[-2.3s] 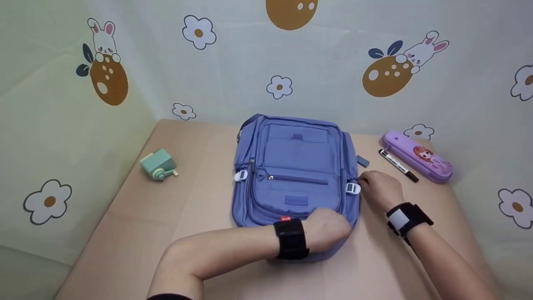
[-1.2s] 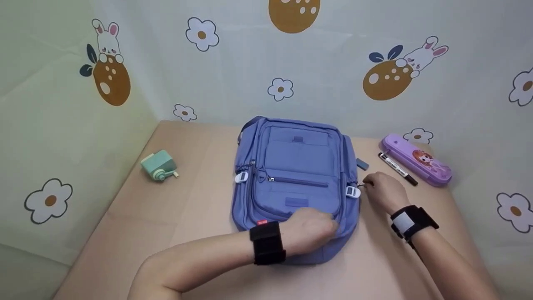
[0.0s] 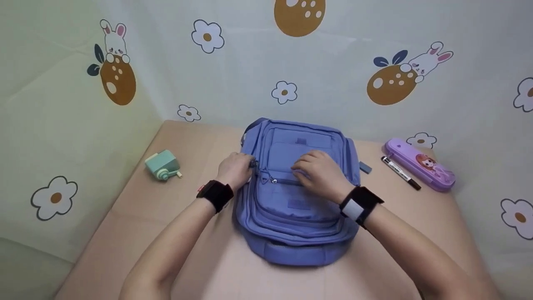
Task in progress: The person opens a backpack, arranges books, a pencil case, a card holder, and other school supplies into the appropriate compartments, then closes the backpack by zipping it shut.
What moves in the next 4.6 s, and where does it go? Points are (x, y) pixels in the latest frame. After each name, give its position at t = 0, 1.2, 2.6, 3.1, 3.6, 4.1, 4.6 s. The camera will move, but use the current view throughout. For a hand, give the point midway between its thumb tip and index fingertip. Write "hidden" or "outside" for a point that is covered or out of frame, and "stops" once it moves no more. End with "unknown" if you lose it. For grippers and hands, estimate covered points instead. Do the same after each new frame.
left hand: (249, 167) (250, 165) (245, 186) (245, 187) (243, 196) (242, 210) (241, 211)
right hand: (290, 173) (258, 164) (256, 172) (263, 190) (262, 191) (263, 191) (278, 212)

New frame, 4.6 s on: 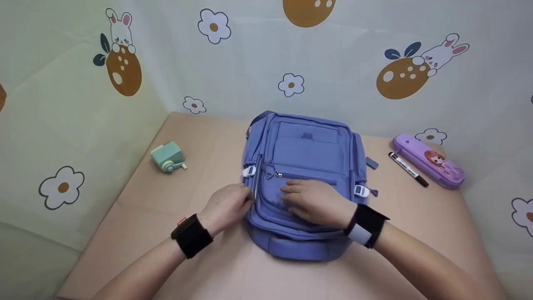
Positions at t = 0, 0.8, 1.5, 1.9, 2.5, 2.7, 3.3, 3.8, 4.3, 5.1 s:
left hand: (246, 204) (248, 210) (256, 222) (258, 217) (260, 219) (270, 224) (292, 227) (291, 229) (296, 232) (301, 226)
right hand: (283, 206) (307, 220) (313, 220) (330, 233) (332, 227) (333, 226) (336, 227) (350, 212) (347, 214) (347, 215)

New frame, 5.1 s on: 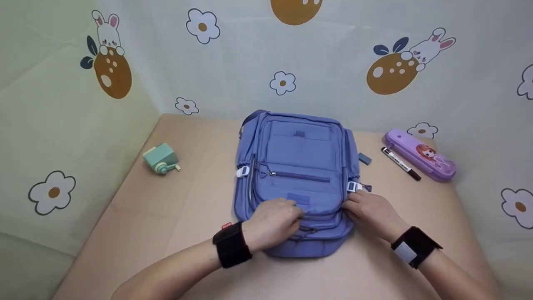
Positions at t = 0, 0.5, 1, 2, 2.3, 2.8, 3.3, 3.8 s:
left hand: (295, 223) (273, 224) (272, 220) (271, 219) (275, 221) (306, 226) (306, 223) (306, 222)
right hand: (341, 211) (320, 224) (301, 238) (346, 221) (344, 223) (348, 220) (345, 218) (350, 213)

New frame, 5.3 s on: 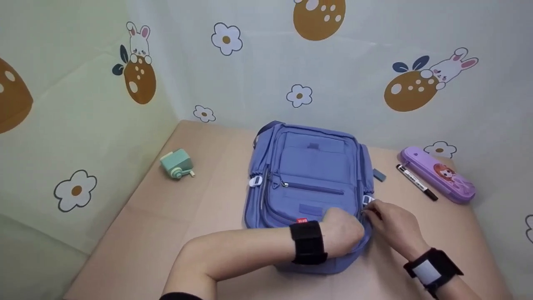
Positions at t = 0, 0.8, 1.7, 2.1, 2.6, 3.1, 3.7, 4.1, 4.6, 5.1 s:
left hand: (346, 238) (342, 240) (344, 239) (342, 240) (338, 241) (341, 233) (332, 210) (263, 168) (280, 167) (276, 162)
right hand: (363, 215) (363, 211) (367, 210) (365, 187) (362, 187) (353, 206) (345, 196) (348, 187) (352, 174) (350, 169)

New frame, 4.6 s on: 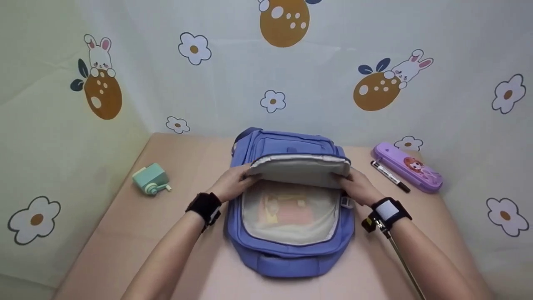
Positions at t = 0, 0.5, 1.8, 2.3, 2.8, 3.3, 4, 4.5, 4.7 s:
purple pencil case: (408, 167) (408, 167) (402, 162) (405, 148) (385, 129) (307, 195) (313, 190) (311, 196) (317, 190)
left hand: (259, 174) (255, 169) (255, 171) (255, 169) (255, 167) (259, 161) stops
right hand: (329, 175) (327, 170) (410, 172) (412, 160) (393, 146) (321, 200) (311, 198) (308, 215) (309, 204)

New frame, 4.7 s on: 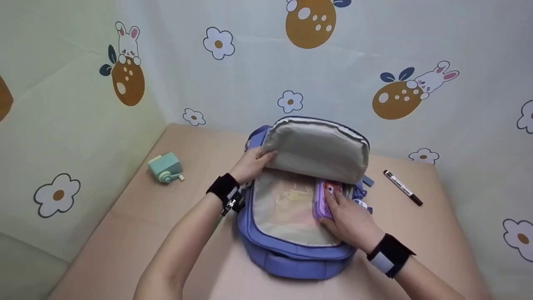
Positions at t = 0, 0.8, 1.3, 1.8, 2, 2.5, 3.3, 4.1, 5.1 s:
mint green pencil sharpener: (166, 167) (166, 167) (166, 167) (166, 167) (166, 167) (171, 165) (227, 173) (301, 193) (294, 190)
left hand: (269, 159) (270, 160) (271, 162) (250, 158) (210, 155) (168, 163) (228, 170) (303, 190) (261, 152)
right hand: (319, 207) (352, 174) (340, 173) (341, 172) (340, 171) (339, 172) (338, 170) (339, 166) (339, 165)

